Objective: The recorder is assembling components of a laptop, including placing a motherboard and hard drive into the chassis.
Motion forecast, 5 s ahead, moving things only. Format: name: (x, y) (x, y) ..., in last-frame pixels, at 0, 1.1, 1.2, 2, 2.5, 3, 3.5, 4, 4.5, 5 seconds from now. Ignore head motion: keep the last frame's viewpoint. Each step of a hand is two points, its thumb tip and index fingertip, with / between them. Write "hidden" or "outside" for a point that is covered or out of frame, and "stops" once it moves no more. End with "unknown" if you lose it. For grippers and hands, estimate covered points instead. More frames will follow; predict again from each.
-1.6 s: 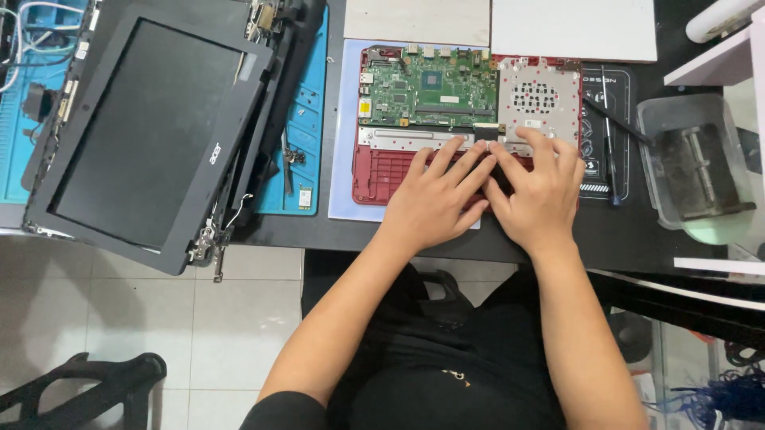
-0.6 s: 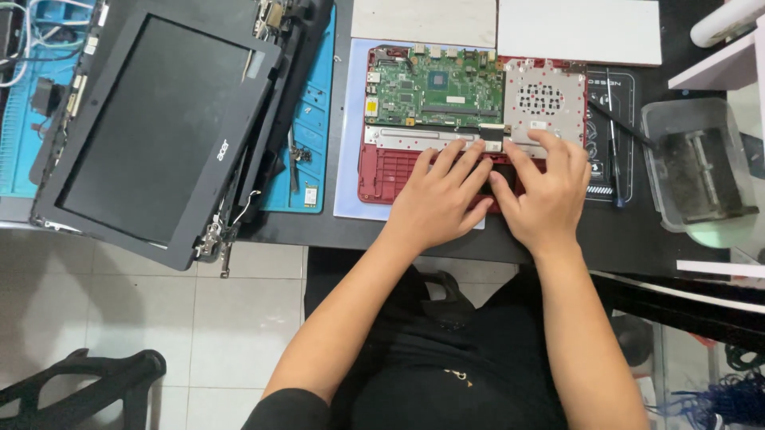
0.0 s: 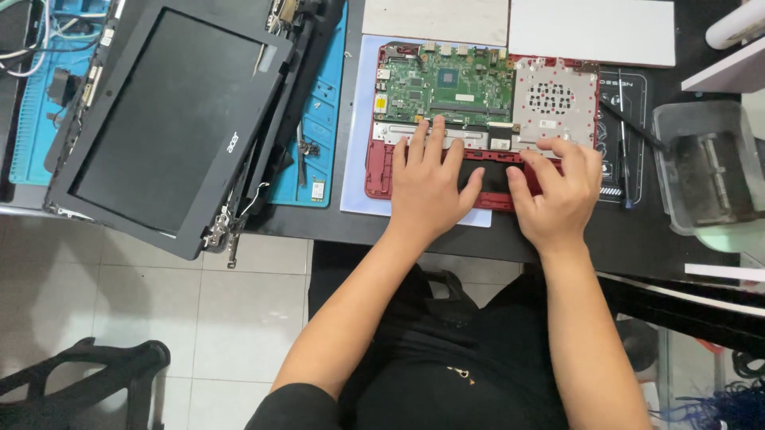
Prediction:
left hand: (478, 172)/(456, 140) (460, 182)/(450, 142) (460, 182)/(449, 141) (460, 180)/(450, 142) (460, 181)/(450, 142) (459, 182)/(448, 142) (459, 182)/(448, 142) (457, 186)/(445, 140) (458, 183)/(445, 138) (455, 179)/(442, 141)
right hand: (512, 168)/(525, 155) (489, 186)/(501, 152) (488, 188)/(497, 157) (491, 184)/(501, 152) (490, 185)/(504, 153) (495, 179)/(524, 133) (485, 164)/(503, 131) (445, 142)/(459, 110) (612, 134)/(628, 106) (651, 148)/(653, 130)

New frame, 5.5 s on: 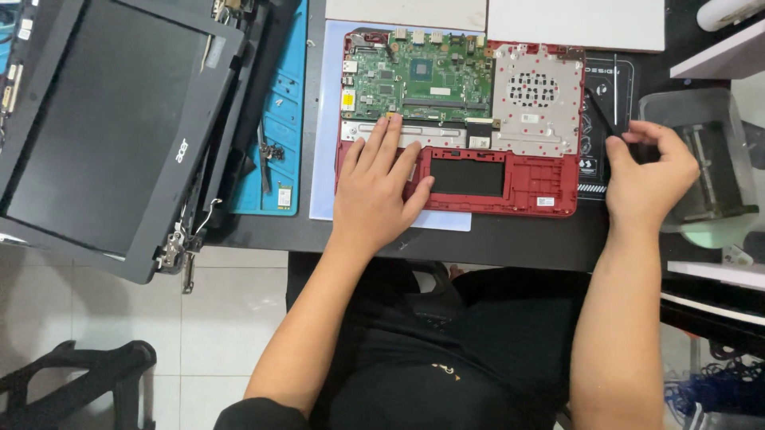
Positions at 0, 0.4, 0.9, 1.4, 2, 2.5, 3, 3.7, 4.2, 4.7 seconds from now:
black tweezers: (605, 121) (619, 119) (594, 134) stops
left hand: (428, 179)/(414, 144) (428, 179)/(414, 143) (428, 177)/(414, 143) (425, 179)/(411, 146) (432, 197)/(421, 165) (448, 232)/(437, 189) (450, 214)/(440, 186) (449, 201)/(438, 179) (444, 198)/(433, 183) (436, 201)/(429, 191)
right hand: (615, 147)/(629, 129) (633, 141)/(639, 128) (627, 145)/(630, 134) (603, 158)/(614, 138) (620, 159)/(623, 146) outside outside outside unknown

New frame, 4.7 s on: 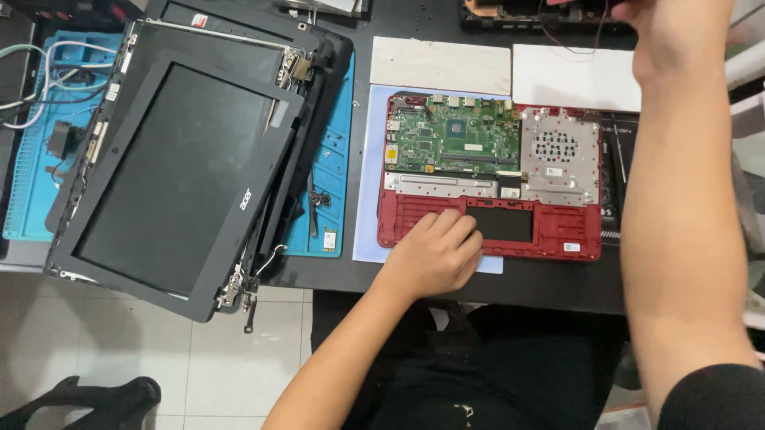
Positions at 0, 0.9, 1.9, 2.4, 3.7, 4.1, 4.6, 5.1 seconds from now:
silver touchpad module with green circuit board: hidden (527, 346) (527, 327) (506, 294) (503, 232) stops
left hand: (476, 254)/(470, 245) (477, 328)/(474, 307) (469, 269)/(479, 244) (474, 267)/(480, 248) (467, 256)/(481, 240) (465, 260)/(479, 243) (467, 264)/(479, 244) (463, 260)/(471, 241)

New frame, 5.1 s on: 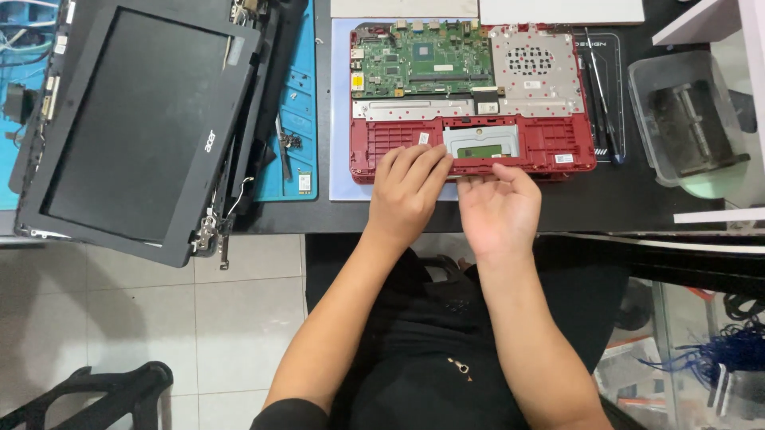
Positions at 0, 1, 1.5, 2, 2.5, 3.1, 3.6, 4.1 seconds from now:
silver touchpad module with green circuit board: (482, 149) (491, 209) (499, 224) (495, 213) (494, 166) (495, 157) (501, 160) (484, 144)
right hand: (497, 167)/(494, 141) (495, 217)/(509, 171) (514, 228)/(525, 204) (521, 215)/(544, 189) (542, 177)/(531, 160) (542, 184)/(524, 150) (567, 176)/(528, 137) (565, 173)/(496, 137)

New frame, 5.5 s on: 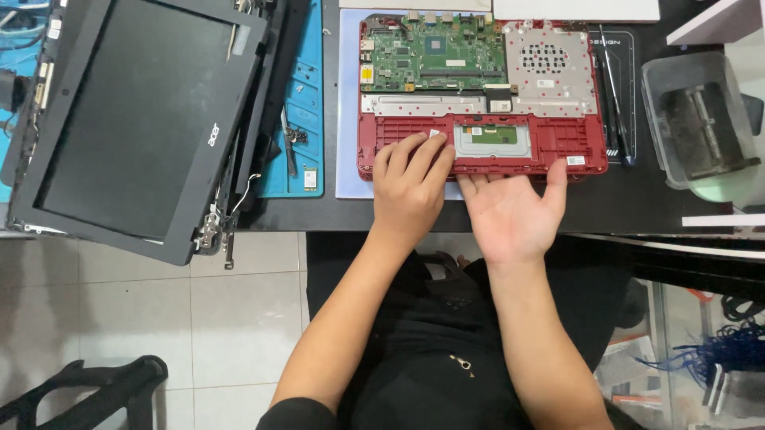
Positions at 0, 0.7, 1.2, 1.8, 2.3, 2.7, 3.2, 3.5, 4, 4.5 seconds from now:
long screwdriver with dark handle: (616, 100) (616, 100) (616, 100) (616, 100) (616, 100) (616, 100) (616, 100) (623, 104) (608, 111) (646, 120)
left hand: (440, 167)/(448, 147) (444, 168)/(455, 146) (443, 167)/(452, 146) (449, 200)/(465, 168) (455, 188)/(449, 160) (442, 178)/(449, 172) (428, 182)/(466, 167) (419, 179)/(448, 185) (412, 179)/(456, 152) (414, 177)/(454, 162)
right hand: (568, 160)/(502, 123) (566, 146)/(515, 110) (552, 155)/(502, 118) (532, 165)/(503, 141) (516, 165)/(501, 149) (546, 201)/(512, 188) (635, 179)/(649, 167) (620, 156)/(634, 147) (626, 151)/(647, 138) (642, 169)/(647, 163)

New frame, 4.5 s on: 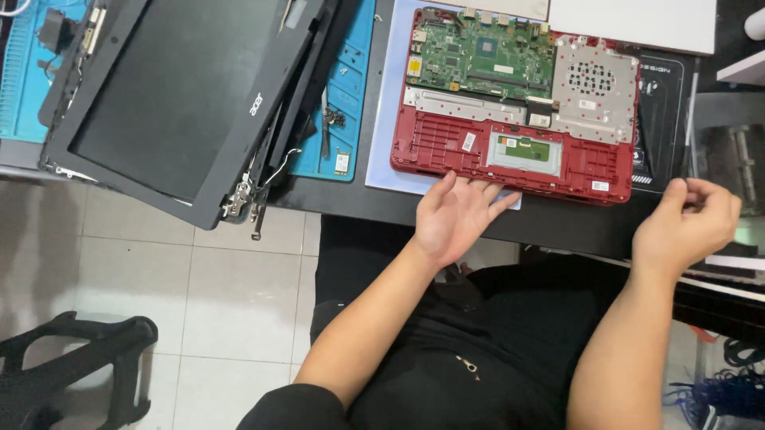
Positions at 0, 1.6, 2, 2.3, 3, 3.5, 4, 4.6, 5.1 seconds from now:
red laptop chassis with green motherboard: (520, 105) (506, 96) (504, 92) (500, 97) (514, 97) (525, 100) stops
long screwdriver with dark handle: (687, 149) outside outside outside (626, 231) (626, 246) (631, 247) (657, 242) (670, 237)
left hand: (449, 171)/(491, 162) (517, 208)/(520, 173) (519, 215)/(508, 182) (521, 211)/(504, 185) (511, 193)/(514, 170) (519, 197)/(523, 175) (524, 198)/(522, 190) (532, 206)/(526, 197) (533, 208)/(529, 200)
right hand: (671, 199)/(678, 193) outside outside outside (660, 249)/(661, 245) (661, 261)/(661, 258) (663, 265)/(666, 262) (708, 256)/(719, 263) (721, 250)/(729, 257)

